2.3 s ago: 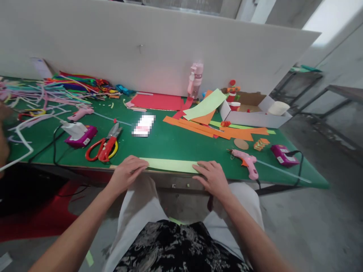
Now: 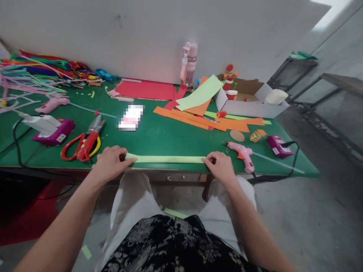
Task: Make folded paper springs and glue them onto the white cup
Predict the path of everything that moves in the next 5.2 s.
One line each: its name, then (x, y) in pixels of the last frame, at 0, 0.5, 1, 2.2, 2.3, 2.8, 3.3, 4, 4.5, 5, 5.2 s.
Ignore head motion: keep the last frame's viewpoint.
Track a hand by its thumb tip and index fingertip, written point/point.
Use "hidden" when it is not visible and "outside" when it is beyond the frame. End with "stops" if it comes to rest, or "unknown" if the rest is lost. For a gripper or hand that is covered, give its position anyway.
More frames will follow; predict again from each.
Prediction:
left hand: (134, 156)/(123, 162) (130, 158)/(123, 164) (127, 161)/(123, 166) (127, 159)/(123, 167) (127, 158)/(122, 167) (124, 168)/(149, 163) (125, 168)/(150, 163) (136, 162)/(144, 154) (140, 159)/(140, 163) (144, 157)/(141, 162) (144, 158)/(140, 162)
right hand: (202, 156)/(206, 163) (202, 157)/(208, 164) (203, 157)/(208, 163) (203, 158)/(206, 164) (203, 159)/(206, 164) (204, 158)/(203, 154) (155, 188)/(148, 171) (153, 186)/(156, 162) (162, 162)/(163, 161) (164, 159)/(169, 160) (166, 158)/(170, 158)

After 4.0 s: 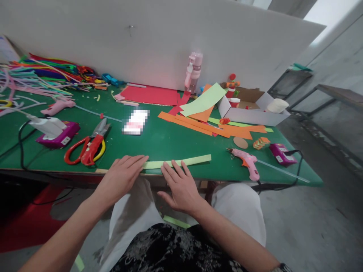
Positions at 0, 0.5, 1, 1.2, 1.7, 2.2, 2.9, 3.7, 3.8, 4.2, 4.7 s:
left hand: (140, 168)/(148, 159) (144, 165)/(144, 169) (148, 163)/(144, 168) (148, 163)/(144, 167) (149, 161)/(142, 166) (148, 160)/(142, 166) (149, 159)/(147, 153) (171, 179)/(171, 163) stops
right hand: (157, 193)/(160, 168) (166, 168)/(167, 167) (168, 164)/(173, 166) (170, 163)/(174, 164) (171, 162)/(175, 163) (171, 162)/(175, 163) (171, 161)/(174, 162) (171, 161)/(173, 162) (173, 161)/(175, 161) (201, 166)/(199, 163) (202, 163)/(204, 164)

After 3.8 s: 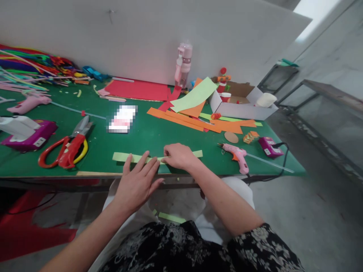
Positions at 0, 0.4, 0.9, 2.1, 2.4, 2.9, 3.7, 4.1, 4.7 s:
left hand: (161, 176)/(161, 161) (160, 177)/(163, 163) (161, 176)/(162, 163) (163, 176)/(164, 163) (157, 179)/(164, 168) (155, 179)/(163, 166) (156, 179)/(162, 162) (146, 181)/(153, 163) (107, 182)/(113, 158)
right hand: (163, 158)/(166, 158) (192, 162)/(191, 159) (193, 159)/(195, 160) (198, 155)/(200, 150) (149, 194)/(151, 166) (152, 194)/(162, 164) (156, 189)/(163, 159) (155, 188)/(162, 159) (155, 186)/(159, 161)

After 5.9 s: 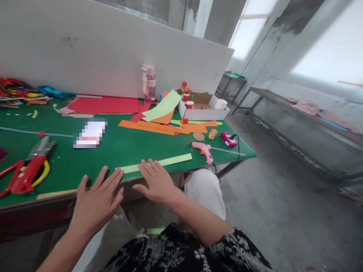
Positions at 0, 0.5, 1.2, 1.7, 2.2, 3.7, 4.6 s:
light green paper strip: (149, 165) (152, 165) (143, 164) (153, 162) (153, 162) (142, 180) (154, 179)
red utility knife: hidden hidden (35, 160) (59, 170) (72, 169) (63, 172) (63, 172)
left hand: (121, 190)/(126, 168) (120, 186)/(127, 172) (44, 157)/(34, 159) (45, 175)/(62, 163) (54, 176)/(76, 165) (133, 161)/(131, 163) (143, 134)/(141, 130)
right hand: (131, 188)/(138, 165) (173, 171)/(178, 157) (129, 171)/(122, 165) (132, 170)/(130, 158) (131, 164)/(128, 155) (128, 171)/(118, 184) (136, 158)/(137, 169)

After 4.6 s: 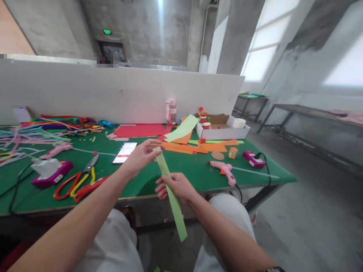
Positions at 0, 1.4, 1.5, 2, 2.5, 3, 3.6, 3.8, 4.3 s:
light green paper strip: (172, 195) (158, 177) (161, 182) (168, 188) (169, 192) (177, 193) (175, 193) (167, 198) (159, 201)
left hand: (164, 150)/(163, 147) (152, 141)/(147, 150) (163, 142)/(157, 150) (168, 149)/(167, 155) (170, 155)/(164, 159) (160, 142)/(156, 144) (178, 157)/(175, 157) (176, 159)/(175, 158) (184, 165)/(176, 168)
right hand: (157, 172)/(158, 184) (159, 162)/(162, 158) (154, 154)/(157, 156) (167, 154)/(165, 161) (164, 156)/(166, 162) (169, 157)/(172, 163) (176, 160)/(175, 158) (221, 165)/(225, 170) (177, 163)/(181, 163)

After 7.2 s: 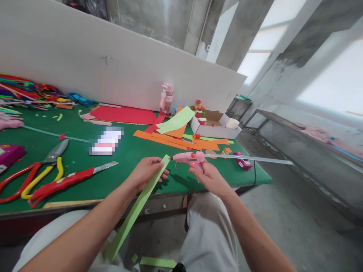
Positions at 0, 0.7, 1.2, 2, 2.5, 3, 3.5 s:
light green paper strip: (140, 204) (140, 204) (140, 204) (141, 205) (139, 214) (139, 209) (126, 195)
pink hot glue gun with orange trigger: (193, 159) (192, 159) (192, 159) (192, 159) (204, 158) (220, 165) (220, 159)
left hand: (172, 164)/(167, 166) (174, 164)/(168, 166) (174, 163)/(169, 166) (175, 164)/(169, 167) (167, 163)/(167, 164) (168, 162)/(169, 163) (146, 147)/(148, 146)
right hand: (190, 168)/(195, 175) (188, 167)/(194, 174) (189, 168)/(192, 174) (188, 168)/(192, 172) (202, 159)/(201, 165) (214, 166)/(219, 171) (214, 154)/(217, 158)

